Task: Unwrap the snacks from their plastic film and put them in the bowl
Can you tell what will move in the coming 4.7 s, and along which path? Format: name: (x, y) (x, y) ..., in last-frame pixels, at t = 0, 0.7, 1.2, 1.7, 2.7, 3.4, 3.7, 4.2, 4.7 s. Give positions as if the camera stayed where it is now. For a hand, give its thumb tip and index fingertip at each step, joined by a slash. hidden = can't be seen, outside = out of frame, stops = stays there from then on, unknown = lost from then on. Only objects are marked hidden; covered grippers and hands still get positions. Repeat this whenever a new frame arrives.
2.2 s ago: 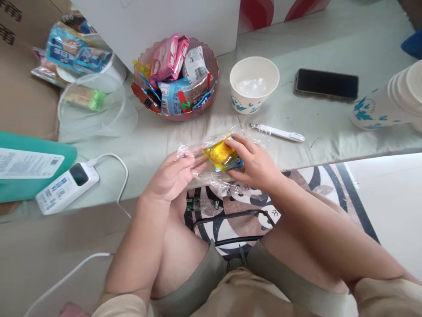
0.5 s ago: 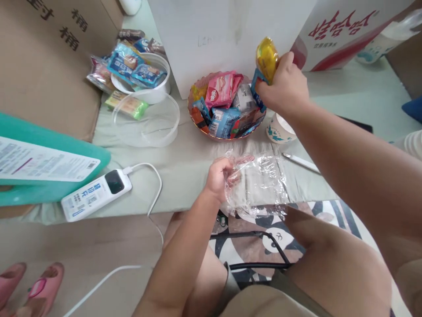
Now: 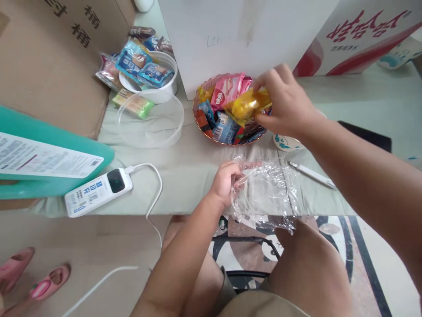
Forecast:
clear plastic film: (262, 192) (250, 201) (275, 192) (278, 187) (278, 183) (279, 185) (278, 192) (277, 195) (274, 188)
left hand: (242, 175)/(242, 175) (245, 178)/(235, 185) (231, 151)/(233, 163) (236, 151)/(228, 160) (239, 166)/(231, 172) (237, 172)/(230, 176) (228, 172)/(225, 178) (238, 182)/(243, 174) (239, 169)/(238, 169)
right hand: (260, 115)/(254, 90) (275, 178)/(278, 178) (329, 178)/(325, 165) (328, 174)/(325, 170) (334, 169)/(333, 173) (338, 168)/(336, 174) (315, 172)/(324, 168) (318, 185)/(318, 189) (313, 172)/(323, 159)

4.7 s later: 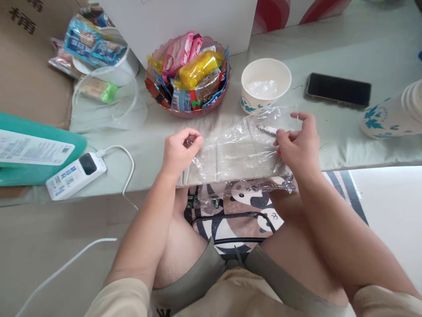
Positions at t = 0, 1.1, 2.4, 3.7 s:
clear plastic film: (239, 154) (224, 152) stops
left hand: (200, 139)/(200, 140) (187, 149)/(183, 138) (193, 170)/(190, 159) (186, 174)/(187, 165)
right hand: (277, 132)/(287, 117) (235, 181)/(230, 161) stops

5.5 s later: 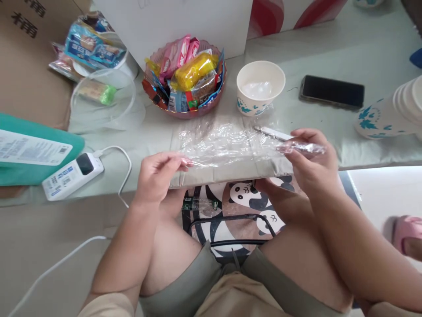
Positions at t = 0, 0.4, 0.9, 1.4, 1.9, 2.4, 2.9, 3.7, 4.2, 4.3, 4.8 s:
clear plastic film: (234, 145) (228, 151) (226, 151) (227, 150) (228, 158) (237, 157) (249, 179) (236, 165) (237, 157) (237, 157) (231, 154)
left hand: (181, 159)/(183, 168) (179, 147)/(175, 154) (184, 152)/(177, 141) (211, 184)/(219, 160) (191, 187)/(212, 177) (190, 171)/(204, 166) (223, 194)/(227, 181) (219, 168)/(218, 169) (223, 170)/(222, 153) (220, 170)/(222, 158) (213, 168)/(216, 172)
right hand: (280, 149)/(283, 142) (275, 132)/(274, 139) (270, 136)/(274, 124) (226, 179)/(215, 166) (251, 180)/(245, 179) (218, 183)/(215, 184) (255, 184)/(256, 194) (255, 161)/(251, 163) (257, 148)/(257, 143) (256, 149)/(256, 142) (246, 145)/(245, 136)

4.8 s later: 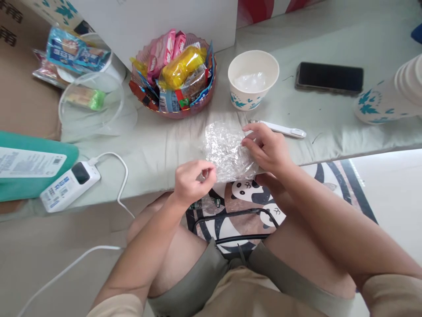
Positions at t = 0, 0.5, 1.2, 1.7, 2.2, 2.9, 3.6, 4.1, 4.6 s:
clear plastic film: (228, 151) (228, 160) (216, 154) (223, 165) (219, 162) (227, 172) (226, 158) (246, 79) hidden
left hand: (210, 168)/(214, 172) (216, 174)/(223, 168) (212, 181)/(218, 170) (205, 168)/(205, 162) (204, 163)/(209, 160) (227, 169)/(225, 168) (221, 162)/(215, 148) (206, 151)/(202, 148) (160, 142)/(162, 144)
right hand: (243, 141)/(240, 132) (230, 152)/(229, 137) (233, 166)/(232, 167) (240, 161)/(237, 150) (229, 177)/(220, 163) (228, 172)/(233, 177) (230, 165)/(235, 144) (255, 86)/(247, 79) (223, 77)/(224, 71)

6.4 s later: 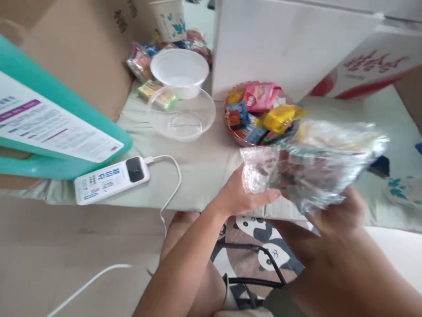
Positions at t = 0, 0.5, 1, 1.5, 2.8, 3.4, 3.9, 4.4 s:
white utility knife: (329, 182) (329, 182) (329, 182) (329, 182) (347, 182) (333, 184) stops
blue snack packets: (323, 176) (311, 195) (304, 190) (297, 184) (275, 162) (279, 180) (281, 182) (300, 189)
film-wrapped yellow snack: (336, 139) (331, 169) (330, 181) (330, 181) (330, 181) (330, 181) (298, 159) (281, 152)
film-wrapped red and green snack: (260, 169) (291, 179) (222, 157) (215, 155) stops
clear plastic film: hidden hidden hidden (297, 190) (271, 164) (277, 183) (275, 184) (285, 182)
left hand: (279, 191)/(273, 162) (296, 196)/(288, 163) (224, 168)/(217, 149) (302, 204)/(285, 172) (278, 179)/(253, 148) (279, 201)/(273, 172) (274, 188)/(264, 182) (281, 182)/(270, 186)
right hand: (331, 163)/(295, 156) (318, 192)/(296, 168) unknown

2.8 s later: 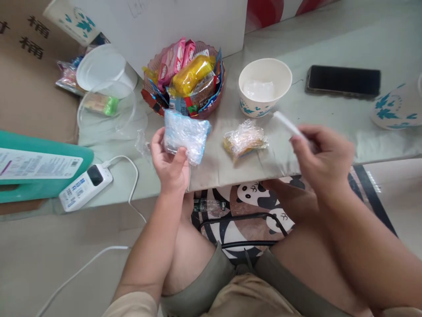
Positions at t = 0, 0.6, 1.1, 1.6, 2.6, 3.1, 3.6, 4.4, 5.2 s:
white utility knife: (292, 129) (299, 135) stops
blue snack packets: (186, 137) (215, 152) (202, 154) (238, 154) (237, 153) (238, 153) (235, 157) (244, 151) (218, 13)
film-wrapped yellow snack: (245, 141) (245, 141) (229, 122) (223, 119) stops
clear plastic film: (186, 139) (214, 155) (200, 158) (218, 152) (227, 152) (225, 158) (229, 179) (220, 177) (220, 162)
left hand: (186, 153)/(167, 128) (220, 172)/(206, 145) (196, 163)/(189, 159) (202, 154)/(202, 161) (183, 155)/(182, 152) (213, 176)/(220, 179) (212, 170)/(213, 163) (195, 156)/(189, 164) (196, 153)/(195, 156)
right hand: (286, 140)/(283, 140) (272, 146)/(268, 138) (243, 155)/(231, 138) (242, 161)/(239, 142) (301, 139)/(291, 140) (257, 172)/(255, 175) (248, 170)/(243, 164) (242, 168)/(238, 143) (219, 20)/outside

